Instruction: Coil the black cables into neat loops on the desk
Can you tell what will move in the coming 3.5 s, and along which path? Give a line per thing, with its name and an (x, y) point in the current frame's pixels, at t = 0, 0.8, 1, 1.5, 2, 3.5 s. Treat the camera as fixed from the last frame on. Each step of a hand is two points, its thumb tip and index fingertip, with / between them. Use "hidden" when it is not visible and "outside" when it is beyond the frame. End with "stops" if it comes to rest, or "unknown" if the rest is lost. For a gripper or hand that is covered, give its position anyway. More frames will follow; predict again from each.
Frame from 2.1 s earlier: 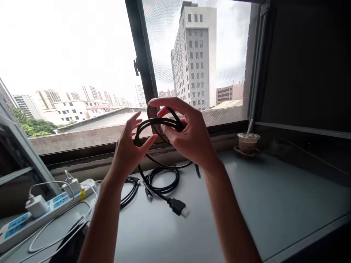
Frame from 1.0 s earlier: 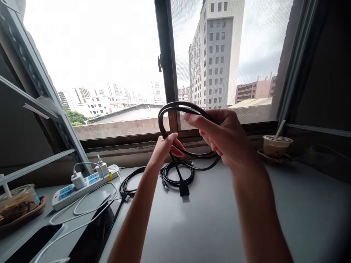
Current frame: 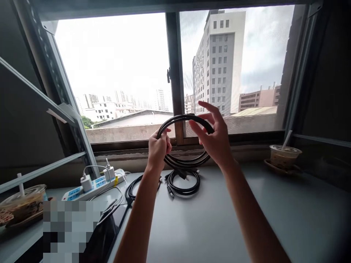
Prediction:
black HDMI cable: (185, 141) (183, 146) (181, 150) (160, 153) (167, 171) (178, 149)
left hand: (168, 126)/(170, 132) (169, 121)/(171, 134) (170, 121)/(171, 133) (150, 118)/(154, 132) (174, 126)/(158, 151) (165, 123)/(168, 136)
right hand: (191, 123)/(198, 105) (196, 122)/(190, 118) (194, 124)/(195, 113) (181, 132)/(187, 139) (175, 144)/(193, 153) (186, 131)/(185, 125)

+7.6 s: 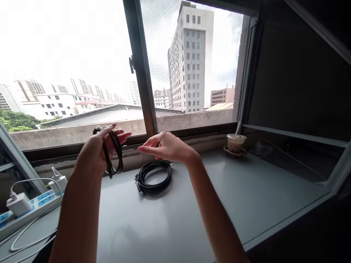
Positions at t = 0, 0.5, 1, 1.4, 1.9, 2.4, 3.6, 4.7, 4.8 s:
black HDMI cable: (110, 152) (119, 155) (133, 147) (142, 138) (140, 149) (143, 143) (158, 165) (142, 141) (147, 140)
left hand: (114, 129)/(117, 126) (120, 125)/(131, 122) (111, 128)/(110, 131) (78, 114)/(89, 133) (64, 126)/(68, 141) (60, 115)/(65, 151) (139, 125)/(141, 149) (124, 129)/(111, 152) (129, 130)/(118, 151)
right hand: (137, 150)/(143, 153) (106, 176)/(126, 170) (141, 130)/(148, 135) (193, 100)/(178, 103) (204, 102)/(200, 98) (163, 126)/(160, 130) (145, 138)/(146, 138) (149, 121)/(156, 130) (153, 120)/(164, 133)

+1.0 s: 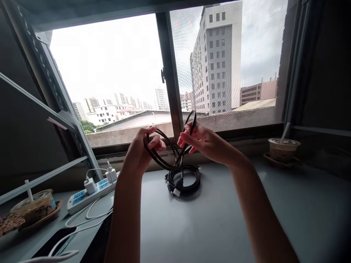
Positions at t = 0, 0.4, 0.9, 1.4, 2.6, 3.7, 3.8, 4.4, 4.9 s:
black HDMI cable: (171, 146) (179, 139) (177, 149) (180, 144) (195, 165) (179, 141) (183, 140) (192, 129) (193, 133)
left hand: (153, 130)/(154, 132) (132, 119)/(140, 134) (121, 128)/(125, 140) (122, 120)/(126, 148) (178, 127)/(179, 148) (163, 131)/(154, 150) (166, 131)/(159, 150) (173, 127)/(180, 141) (187, 141)/(190, 151)
right hand: (180, 131)/(184, 136) (231, 99)/(214, 104) (245, 100)/(240, 96) (198, 127)/(194, 131) (183, 138)/(181, 139) (185, 123)/(191, 131) (189, 122)/(199, 134) (196, 118)/(212, 132) (192, 121)/(206, 136)

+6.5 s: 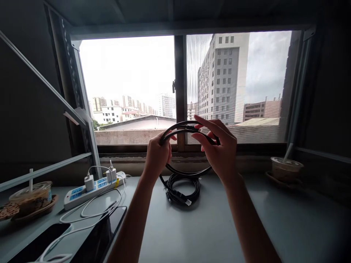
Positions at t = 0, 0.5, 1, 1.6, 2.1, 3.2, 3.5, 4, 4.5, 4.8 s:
black HDMI cable: (188, 148) (193, 154) (192, 151) (190, 151) (191, 151) (187, 152) (188, 155) (189, 161) (189, 161) (182, 174)
left hand: (171, 134)/(175, 141) (187, 138)/(187, 141) (184, 132)/(181, 138) (176, 132)/(175, 131) (176, 129)/(175, 128) (168, 128)/(165, 145) (170, 131)/(166, 145) (176, 136)/(174, 145) (178, 162)/(175, 161) (172, 170)/(168, 165)
right hand: (193, 134)/(195, 116) (199, 131)/(196, 126) (202, 127)/(201, 129) (197, 138)/(196, 144) (197, 144)/(196, 124) (191, 140)/(191, 130) (191, 136)/(193, 129) (191, 138)/(189, 133) (196, 143)/(196, 138) (195, 166)/(194, 158)

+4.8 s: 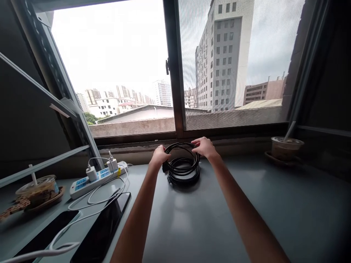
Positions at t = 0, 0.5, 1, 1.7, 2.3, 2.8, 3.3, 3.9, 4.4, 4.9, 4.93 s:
black HDMI cable: (182, 159) (184, 169) (184, 166) (184, 167) stops
left hand: (171, 157)/(167, 152) (174, 165)/(171, 164) (170, 163)/(170, 162) (172, 167)/(172, 165) (162, 162)/(161, 168) (164, 167)/(161, 170) (165, 168)/(161, 171) (165, 169)/(162, 171) (166, 170)/(162, 171) (164, 166)/(163, 172) (164, 165)/(163, 172)
right hand: (194, 151)/(192, 144) (192, 158)/(194, 157) (187, 160)/(189, 156) (189, 159)/(190, 155) (200, 159)/(202, 159) (198, 167)/(201, 166) (198, 167)/(202, 167) stops

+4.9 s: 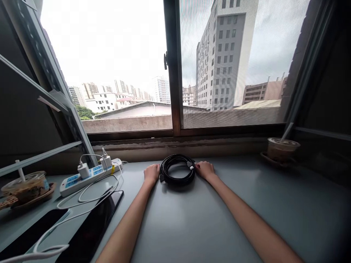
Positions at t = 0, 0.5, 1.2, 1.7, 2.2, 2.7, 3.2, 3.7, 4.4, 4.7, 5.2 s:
black HDMI cable: (178, 172) (178, 172) (178, 172) (178, 172) (178, 172) (178, 172) (178, 172) (178, 172) (176, 170) (175, 170) (161, 174)
black HDMI cable: (177, 167) (177, 167) (177, 167) (177, 167) (177, 167) (177, 167) (177, 167) (177, 167) (177, 166) (175, 166) (159, 171)
thin black coiled cable: hidden hidden hidden hidden hidden hidden hidden hidden (176, 173) (175, 172) (161, 176)

